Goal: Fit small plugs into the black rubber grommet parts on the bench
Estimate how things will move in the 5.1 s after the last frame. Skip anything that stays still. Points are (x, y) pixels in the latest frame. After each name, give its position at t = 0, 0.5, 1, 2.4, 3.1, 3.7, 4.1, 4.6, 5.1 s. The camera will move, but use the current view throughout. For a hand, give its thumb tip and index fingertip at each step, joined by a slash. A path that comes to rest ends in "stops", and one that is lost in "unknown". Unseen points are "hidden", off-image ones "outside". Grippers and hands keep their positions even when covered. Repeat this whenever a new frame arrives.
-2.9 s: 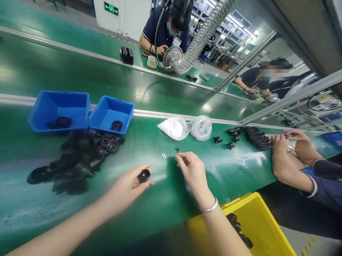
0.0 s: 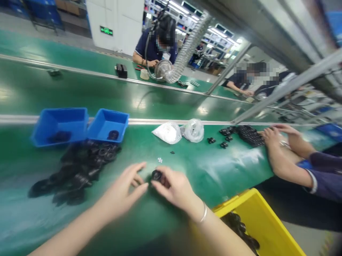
black rubber grommet: (157, 176) (195, 154) (216, 142) hidden hidden hidden hidden hidden hidden
small white plug: hidden hidden hidden (162, 163) (139, 182) (140, 181) (141, 181) hidden hidden
small black plug: hidden hidden hidden hidden hidden (172, 153) (172, 153) (139, 180) hidden
left hand: (142, 180)/(144, 164) (112, 159)/(116, 154) (126, 169)/(122, 171) (144, 187)/(146, 179) (139, 189)/(148, 177) (146, 187)/(149, 176) (146, 187)/(149, 177) (143, 188)/(148, 177) (142, 188)/(146, 173)
right hand: (159, 180)/(159, 169) (200, 152)/(204, 145) (213, 140)/(217, 138) (164, 162)/(165, 166) (145, 187)/(137, 183) (175, 157)/(174, 159) (177, 153)/(175, 156) (144, 183)/(139, 181) (147, 189)/(136, 178)

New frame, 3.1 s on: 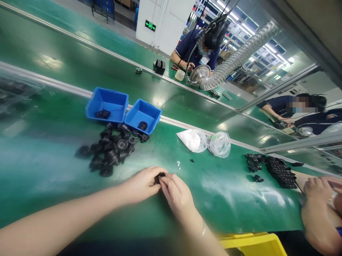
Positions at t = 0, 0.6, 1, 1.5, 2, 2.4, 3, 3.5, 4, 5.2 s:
small black plug: hidden (194, 161) (194, 161) (161, 176) hidden hidden hidden hidden hidden hidden
left hand: (160, 185)/(169, 176) (168, 186)/(170, 176) (167, 186)/(169, 176) (164, 185)/(168, 176) (163, 185)/(167, 172) (160, 184)/(165, 172) (161, 184)/(166, 171) (159, 182)/(165, 173) (161, 184)/(165, 173) (151, 149)/(155, 139)
right hand: (164, 185)/(159, 179) (198, 166)/(195, 168) (198, 163)/(195, 165) (166, 181)/(161, 178) (164, 187)/(158, 173) (162, 187)/(157, 171) (164, 188)/(160, 172) (164, 187)/(158, 171) (165, 187)/(159, 172) (226, 178)/(233, 176)

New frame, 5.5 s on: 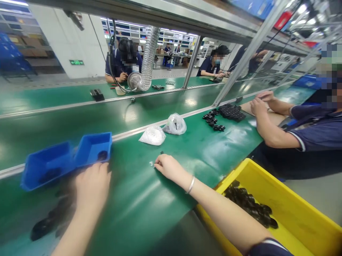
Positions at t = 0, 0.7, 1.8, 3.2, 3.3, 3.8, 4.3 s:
small white plug: hidden (152, 165) (134, 190) (136, 189) stops
left hand: (108, 171)/(107, 165) (141, 190)/(134, 195) (138, 195)/(142, 183) (140, 192)/(142, 184) stops
right hand: (156, 164)/(157, 166) (155, 165)/(156, 168) (138, 191)/(135, 192) (163, 153)/(163, 155) stops

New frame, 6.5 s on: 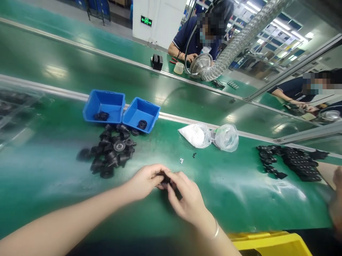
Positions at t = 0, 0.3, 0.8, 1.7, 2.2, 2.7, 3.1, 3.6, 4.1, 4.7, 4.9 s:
black rubber grommet: (166, 180) (175, 176) hidden hidden hidden hidden hidden hidden hidden hidden hidden
black rubber grommet: hidden hidden hidden hidden hidden (156, 147) (163, 159) (163, 167) (166, 172) (167, 176) (167, 177)
small white plug: hidden hidden hidden hidden hidden hidden hidden (182, 166) (177, 170) (165, 177) (165, 178)
left hand: (168, 178)/(172, 176) (168, 181)/(173, 168) (144, 138)/(146, 128) (146, 139)/(140, 138) (150, 142)/(149, 137) (156, 150)/(157, 143) (166, 164)/(169, 153) (165, 172)/(171, 159) (169, 166)/(173, 166) (165, 184)/(174, 174) (165, 185)/(175, 174)
right hand: (170, 187)/(165, 171) (178, 181)/(178, 170) (199, 165)/(198, 163) (186, 166)/(185, 166) (187, 165)/(185, 167) (187, 166)/(186, 170) (187, 167)/(185, 170) (186, 167)/(184, 169) (183, 170)/(179, 173) (170, 184)/(165, 180) (171, 184)/(165, 182)

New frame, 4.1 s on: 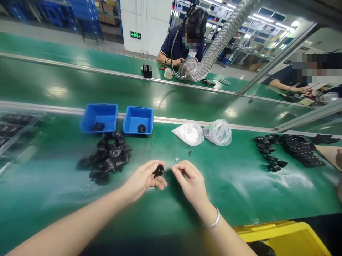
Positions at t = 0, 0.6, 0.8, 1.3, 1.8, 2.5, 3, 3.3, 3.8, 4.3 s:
black rubber grommet: (159, 171) (163, 177) (164, 178) (164, 178) (162, 179) (165, 177) stops
small white plug: (169, 168) (159, 176) (159, 177) (161, 176) (162, 176) (160, 173) hidden hidden hidden hidden
small black plug: hidden hidden hidden hidden (189, 153) (176, 164) (160, 173) (160, 174) hidden hidden
left hand: (161, 165)/(165, 165) (159, 183)/(168, 172) (159, 184)/(169, 172) (162, 183)/(170, 172) (166, 178)/(170, 170) (165, 176)/(169, 168) (165, 177)/(171, 167) (165, 179)/(170, 169) (161, 177)/(166, 166) (163, 176)/(167, 166)
right hand: (175, 168)/(172, 171) (164, 182)/(159, 179) (164, 182)/(159, 181) (165, 181)/(160, 181) (191, 155)/(190, 156) (179, 164)/(179, 166) (165, 174)/(162, 174) (165, 176)/(161, 176) (165, 183)/(156, 172) (169, 181)/(160, 169)

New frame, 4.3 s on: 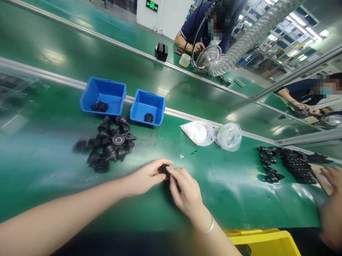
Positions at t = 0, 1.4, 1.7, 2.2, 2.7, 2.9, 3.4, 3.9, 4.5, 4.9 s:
black rubber grommet: (164, 169) (250, 160) stops
black rubber grommet: hidden hidden (157, 171) (161, 171) (163, 174) (161, 169) (163, 174) stops
small white plug: hidden hidden hidden hidden (184, 157) (186, 158) (166, 174) (162, 176) (165, 174) (165, 174)
left hand: (170, 175)/(174, 164) (135, 148)/(137, 137) (156, 173)/(159, 169) (168, 164)/(170, 164) (167, 167)/(174, 166) (166, 161)/(171, 160) (169, 184)/(172, 172) (159, 181)/(170, 170) (170, 183)/(171, 172) (170, 183)/(172, 173)
right hand: (174, 180)/(168, 167) (188, 162)/(186, 159) (189, 158)/(187, 161) (187, 158)/(185, 160) (187, 158)/(185, 162) (190, 157)/(186, 161) (173, 178)/(169, 176) (167, 183)/(163, 180) (199, 158)/(196, 159) (194, 156)/(192, 158)

